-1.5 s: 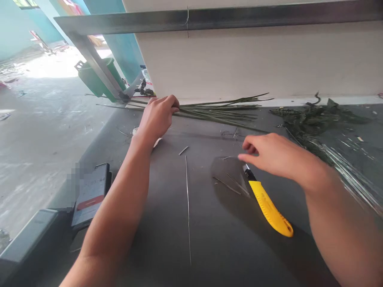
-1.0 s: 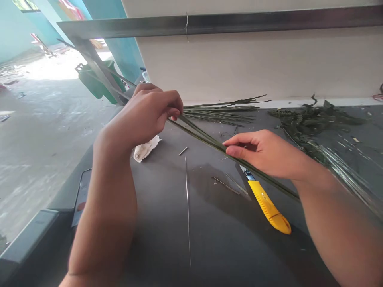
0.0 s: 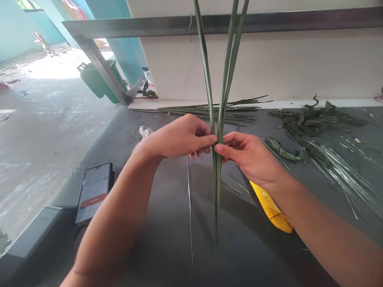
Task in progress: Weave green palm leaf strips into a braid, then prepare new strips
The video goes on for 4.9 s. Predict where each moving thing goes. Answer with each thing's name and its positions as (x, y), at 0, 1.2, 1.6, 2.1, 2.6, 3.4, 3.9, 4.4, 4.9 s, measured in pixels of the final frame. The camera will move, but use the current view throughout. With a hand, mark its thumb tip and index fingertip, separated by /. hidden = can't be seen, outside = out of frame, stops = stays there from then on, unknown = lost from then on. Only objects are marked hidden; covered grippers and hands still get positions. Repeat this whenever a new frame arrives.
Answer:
single green palm leaf strip: (211, 112) (214, 118) (194, 151) (193, 160) (192, 159) (192, 166) (190, 166) (193, 163) (194, 163)
forked green palm leaf: (224, 100) (233, 101) (210, 130) (209, 128) (209, 129) (198, 142) (198, 134) stops
left hand: (218, 143)/(209, 153) (219, 154)/(210, 162) (205, 176)/(195, 181) (202, 176)/(193, 181) (198, 171)/(193, 181) (199, 172)/(193, 184) (196, 168)/(190, 182) (203, 177)/(195, 183) (203, 173)/(195, 180)
right hand: (214, 151)/(216, 146) (217, 146)/(223, 149) (194, 171)/(201, 170) (191, 171)/(198, 170) (192, 173)/(198, 171) (193, 175)/(199, 179) (194, 173)/(197, 179) (194, 171)/(197, 173) (194, 175)/(200, 172)

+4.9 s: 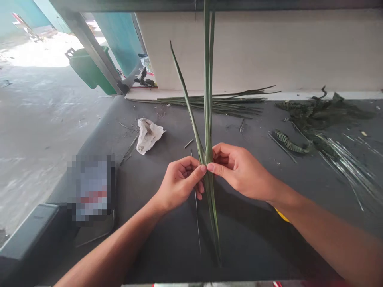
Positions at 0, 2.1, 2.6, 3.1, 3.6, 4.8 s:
single green palm leaf strip: (202, 155) (175, 145) (177, 147) (188, 151) (194, 149) (201, 158)
forked green palm leaf: (208, 124) hidden hidden hidden (229, 117) (240, 125)
left hand: (212, 167)/(202, 174) (182, 142)/(182, 153) (183, 143)/(181, 154) (201, 155)/(194, 165) (217, 171)/(207, 180) (210, 168)/(203, 170)

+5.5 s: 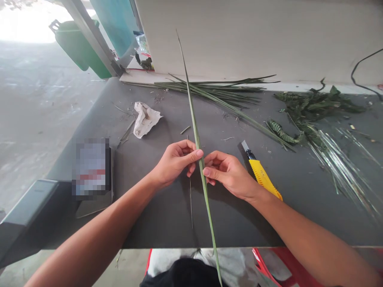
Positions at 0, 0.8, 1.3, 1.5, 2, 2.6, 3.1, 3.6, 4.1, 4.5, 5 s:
single green palm leaf strip: (199, 154) (197, 143) (201, 145) (198, 141) (197, 146) (193, 143) (194, 148) (196, 150) (200, 150) (205, 152) (205, 146)
left hand: (206, 152)/(197, 155) (208, 157)/(199, 155) (209, 155)/(199, 153) (208, 154)/(199, 152) (206, 153)/(197, 148) (199, 145)/(191, 148) (202, 151)/(192, 148) (199, 145)/(191, 151) (204, 146)/(198, 151) (206, 151)/(205, 153) (211, 157)/(206, 157)
right hand: (200, 177)/(204, 166) (205, 164)/(205, 163) (199, 171)/(204, 167) (201, 168)/(205, 166) (202, 172)/(207, 170) (204, 176)/(209, 173) (204, 180)/(211, 176) (204, 178)/(211, 177) (204, 161)/(211, 168) (206, 159)/(213, 167) (205, 162)/(212, 164)

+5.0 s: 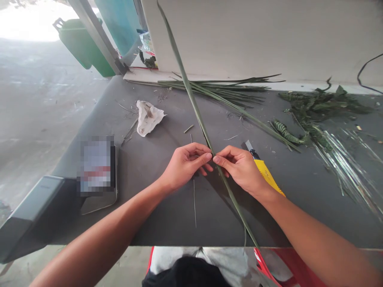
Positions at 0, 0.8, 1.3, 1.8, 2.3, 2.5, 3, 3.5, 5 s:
single green palm leaf strip: (209, 145) (209, 147) (210, 147) (210, 148) (210, 148) (208, 148) (208, 149) (208, 148) (211, 155)
left hand: (215, 156)/(211, 156) (220, 160)/(209, 160) (220, 161)/(208, 154) (220, 159)/(207, 159) (215, 159)/(204, 157) (213, 159)/(203, 156) (214, 161)/(206, 159) (215, 158)/(208, 159) (212, 151)/(198, 150)

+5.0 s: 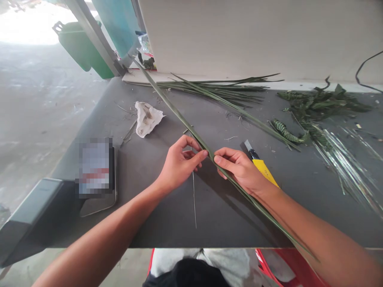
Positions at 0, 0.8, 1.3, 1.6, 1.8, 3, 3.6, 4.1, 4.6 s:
left hand: (211, 152)/(197, 150) (211, 150)/(209, 154) (215, 155)/(205, 158) (216, 155)/(206, 156) (217, 155)/(207, 156) (215, 156)/(200, 156) (215, 155)/(201, 155) (216, 155)/(204, 156) (178, 124)/(188, 147)
right hand: (213, 159)/(213, 162) (210, 160)/(213, 161) (208, 162)/(210, 165) (207, 163)/(210, 166) (207, 164)/(209, 166) (209, 161)/(208, 164) (209, 162)/(212, 166) (210, 162)/(219, 166) (214, 158)/(221, 162)

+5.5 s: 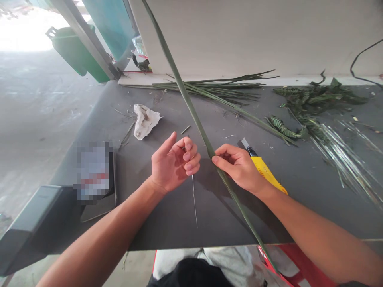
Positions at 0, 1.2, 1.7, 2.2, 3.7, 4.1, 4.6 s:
left hand: (181, 130)/(186, 152) (211, 153)/(206, 159) (209, 153)/(205, 160) (212, 155)/(207, 160) (211, 150)/(202, 156) (210, 150)/(201, 158) (204, 147)/(200, 159)

